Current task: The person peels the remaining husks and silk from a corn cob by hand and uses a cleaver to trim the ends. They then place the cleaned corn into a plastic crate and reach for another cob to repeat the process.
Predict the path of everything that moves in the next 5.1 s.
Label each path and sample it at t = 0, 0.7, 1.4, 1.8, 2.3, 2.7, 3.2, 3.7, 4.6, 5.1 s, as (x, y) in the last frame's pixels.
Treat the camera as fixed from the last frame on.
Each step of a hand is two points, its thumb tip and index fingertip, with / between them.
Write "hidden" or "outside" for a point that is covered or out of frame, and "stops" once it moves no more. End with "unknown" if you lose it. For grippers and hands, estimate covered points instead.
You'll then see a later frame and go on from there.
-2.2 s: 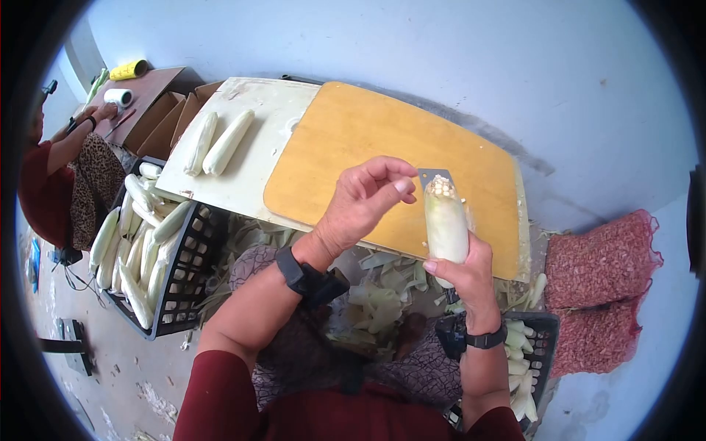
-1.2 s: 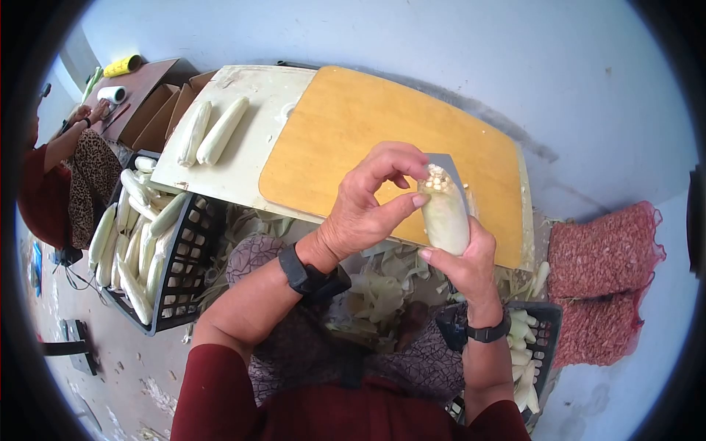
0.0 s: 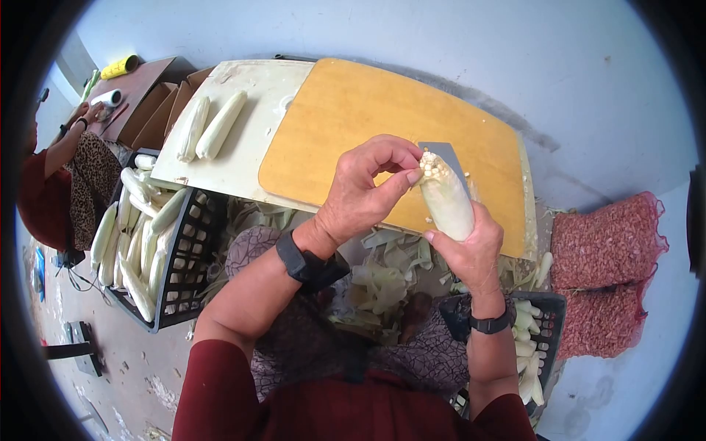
pale corn cob in thin husk: (446, 198) (444, 199) (442, 198) (444, 196) (446, 196) (444, 197) (439, 209) (461, 219) (427, 224) (448, 235)
left hand: (414, 175)/(414, 170) (402, 175)/(400, 176) (400, 174)/(398, 179) (407, 170)/(409, 177) (411, 165)/(412, 175) (412, 169)/(407, 181) (375, 130)/(376, 140) (425, 219)/(423, 220) (434, 194)/(447, 183) (397, 144)/(446, 178)
right hand: (430, 232)/(455, 209) (444, 227)/(466, 212) (437, 230)/(463, 216) (435, 231)/(458, 212) (435, 231)/(458, 210) (433, 233)/(457, 211) (433, 248)/(446, 221) (454, 267)/(442, 227) (417, 266)/(418, 236) (435, 281)/(442, 245)

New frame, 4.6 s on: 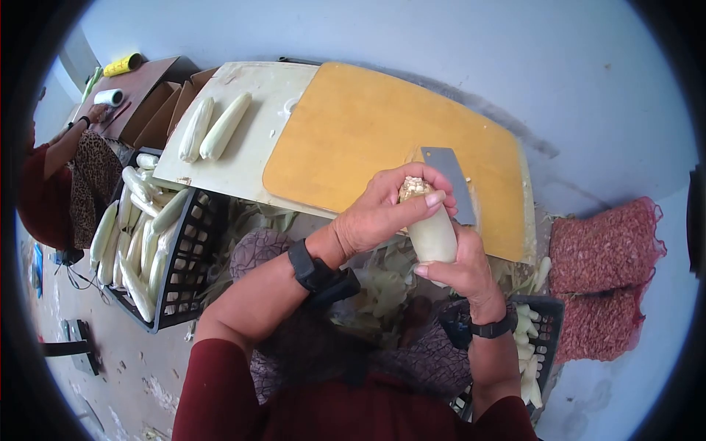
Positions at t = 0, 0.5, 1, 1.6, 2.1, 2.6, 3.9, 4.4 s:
pale corn cob in thin husk: (430, 228) (451, 239) (499, 251) (464, 225) (467, 226) (467, 235) (471, 238) (479, 243)
left hand: (438, 199)/(450, 189) (404, 150)/(449, 183) (459, 226)/(465, 227) (467, 232)/(469, 221) (485, 249)/(479, 233) (470, 257)/(483, 216) (490, 241)/(496, 205) (507, 250)/(497, 199)
right hand: (420, 269)/(422, 240) (438, 284)/(444, 249) (485, 287)/(480, 252) (448, 254)/(458, 239) (442, 273)/(475, 241) (454, 290)/(451, 252) (449, 290)/(457, 244) (452, 287)/(477, 257)

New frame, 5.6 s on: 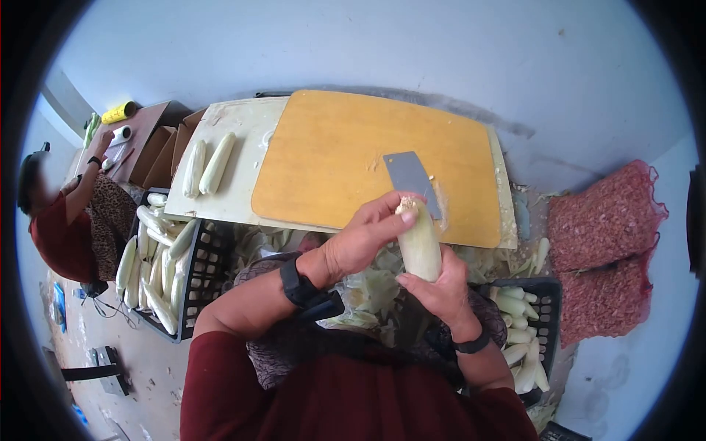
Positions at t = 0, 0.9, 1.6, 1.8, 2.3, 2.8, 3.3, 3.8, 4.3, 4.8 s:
pale corn cob in thin husk: (418, 239) (403, 244) (401, 248) (402, 243) (409, 238) (403, 246) (395, 251) (395, 251) (393, 248) (408, 238)
left hand: (409, 208)/(425, 200) (393, 209)/(411, 202) (390, 195)/(398, 214) (359, 167)/(367, 199) (375, 198)/(385, 194) (391, 221)/(397, 209) (383, 211)/(380, 218) (384, 203)/(376, 219) (370, 183)/(373, 204) (322, 159)/(331, 174)
right hand: (401, 278)/(420, 249) (392, 286)/(404, 251) (400, 275)/(420, 246) (395, 277)/(418, 247) (400, 276)/(411, 251) (394, 282)/(410, 251) (391, 282)/(414, 248) (392, 279)/(413, 250) (400, 272)/(422, 241) (407, 266)/(434, 236)

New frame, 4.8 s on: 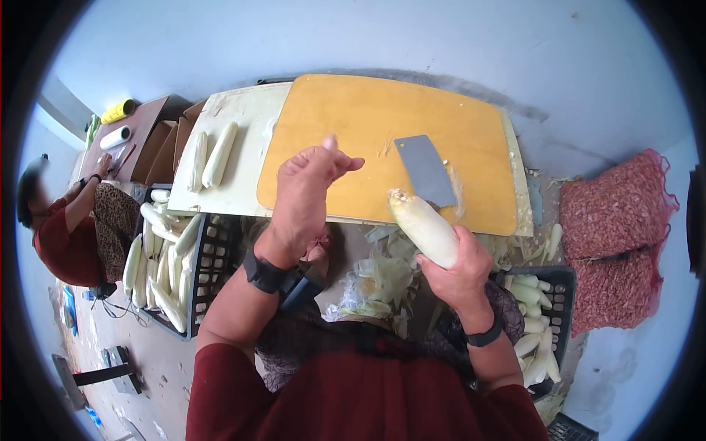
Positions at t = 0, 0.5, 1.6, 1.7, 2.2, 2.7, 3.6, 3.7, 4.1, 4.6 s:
pale corn cob in thin husk: (424, 228) (429, 225) (419, 208) (416, 205) (194, 122) (153, 182) (173, 174) (177, 175) stops
left hand: (330, 146)/(341, 162) (417, 211)/(423, 193) (437, 224)/(436, 211) (433, 223)/(433, 207) (226, 117)/(226, 106) (174, 177)/(169, 176) (178, 178)/(180, 181) (178, 181)/(180, 183) (163, 180)/(167, 184) (181, 150)/(194, 143)
right hand: (422, 257)/(451, 226) (419, 263)/(442, 234) (423, 251)/(423, 225) (419, 252)/(420, 222) (483, 249)/(475, 251) (487, 255)/(482, 260) (481, 276)/(479, 276) (484, 279)/(483, 280) (536, 293)/(535, 294) (527, 335)/(533, 342)

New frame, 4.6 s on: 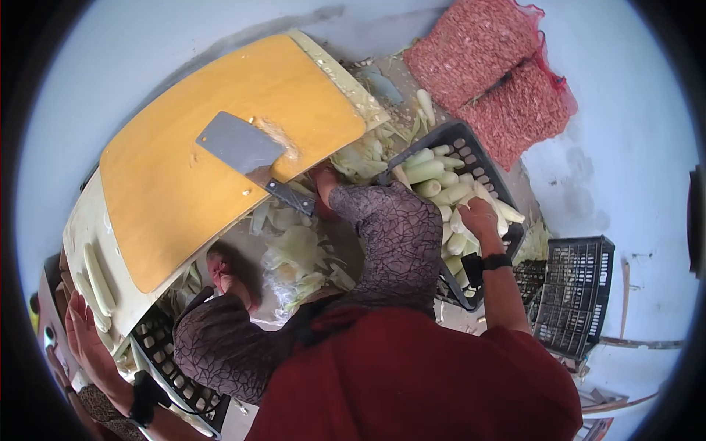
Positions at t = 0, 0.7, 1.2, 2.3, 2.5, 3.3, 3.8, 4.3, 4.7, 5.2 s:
pale corn cob with split husk: hidden (463, 210) (461, 219) (241, 210) (232, 233) (241, 243) (239, 235) (251, 195) (233, 231) (234, 233)
left hand: (70, 315)/(72, 298) (238, 221)/(241, 201) (275, 220)/(284, 215) (236, 208)/(234, 182) (226, 206)/(221, 194) (225, 210)/(215, 182) (146, 193)/(176, 184) (224, 208)/(252, 190) (226, 215)/(231, 197) (219, 225)/(225, 195)
right hand: (456, 206)/(469, 207) (449, 213)/(466, 217) (459, 211)/(461, 216) (267, 217)/(254, 214) (256, 247)/(241, 236) (268, 287)/(260, 265) (273, 277)/(266, 251) (274, 238)/(278, 206) (267, 255)/(260, 207) (271, 266)/(262, 223)

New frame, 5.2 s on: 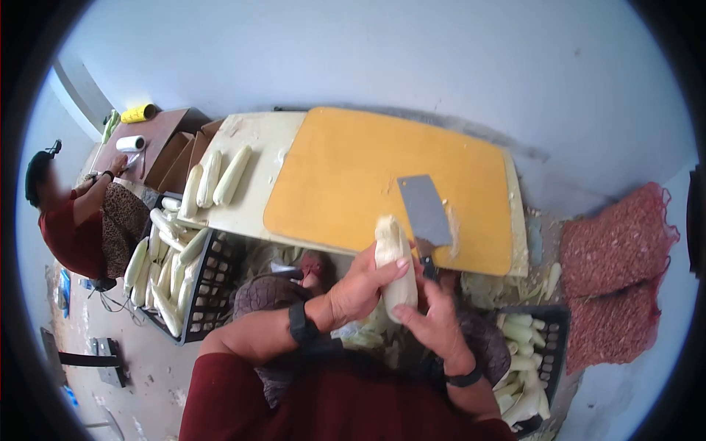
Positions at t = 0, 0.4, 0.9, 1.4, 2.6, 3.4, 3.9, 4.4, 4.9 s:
pale corn cob with split husk: (395, 269) (402, 276) (386, 272) (418, 258) (406, 262) (412, 257) (413, 273) (416, 269) (415, 264)
left hand: (405, 260)/(413, 243) (414, 266)/(424, 252) (378, 202)/(399, 227) (353, 191)/(404, 209) (413, 228)/(425, 231) (400, 230)/(421, 245) (415, 247)/(425, 256) (417, 235)/(432, 250) (408, 228)/(430, 247)
right hand: (395, 309)/(409, 278) (392, 317)/(390, 296) (380, 319)/(383, 296) (411, 296)/(405, 276) (391, 312)/(394, 296) (393, 303)/(422, 289) (407, 299)/(435, 294) (461, 275)/(460, 289) (416, 299)/(431, 301)

